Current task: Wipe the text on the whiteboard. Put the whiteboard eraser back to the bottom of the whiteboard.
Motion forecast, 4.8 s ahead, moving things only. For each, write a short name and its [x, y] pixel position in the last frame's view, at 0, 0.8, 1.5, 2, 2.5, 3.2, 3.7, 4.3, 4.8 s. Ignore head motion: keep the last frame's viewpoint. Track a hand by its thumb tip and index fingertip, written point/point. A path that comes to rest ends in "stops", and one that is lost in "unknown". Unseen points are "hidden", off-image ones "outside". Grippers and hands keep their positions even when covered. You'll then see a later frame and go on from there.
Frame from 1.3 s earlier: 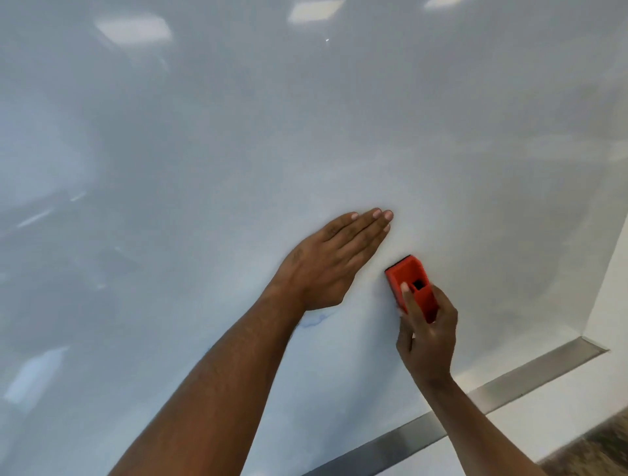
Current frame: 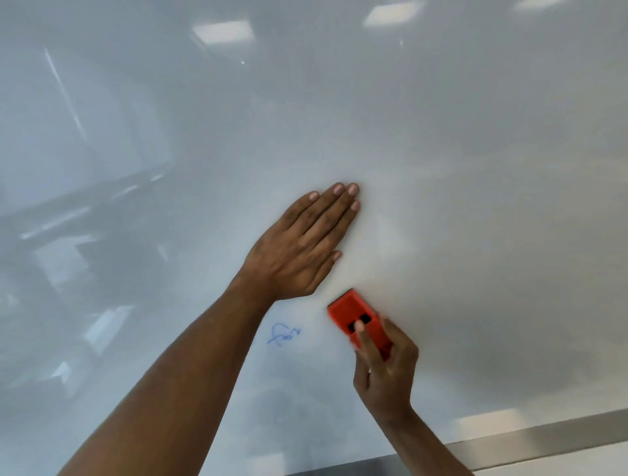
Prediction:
red whiteboard eraser: [361, 324] [288, 352] [299, 329] [281, 352] [284, 349] [291, 422] [315, 441] [333, 460] [338, 470]
left hand: [337, 241]/[349, 193] [324, 251]/[341, 211] [281, 261]/[306, 230] [222, 286]/[238, 253] [233, 304]/[239, 263] [284, 451]/[282, 400] outside/[296, 436] outside outside
right hand: [357, 334]/[354, 312] [285, 371]/[265, 363] [313, 338]/[302, 322] [293, 355]/[269, 347] [296, 354]/[277, 343] [297, 436]/[290, 405] [326, 461]/[314, 428] outside/[355, 474] outside

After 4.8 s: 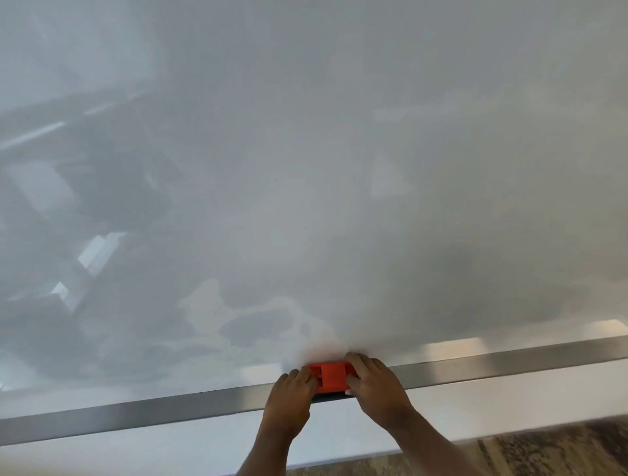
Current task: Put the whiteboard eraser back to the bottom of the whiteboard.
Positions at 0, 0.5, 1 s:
right hand: [352, 407]/[358, 398] [367, 422]/[361, 408] [377, 426]/[363, 415]

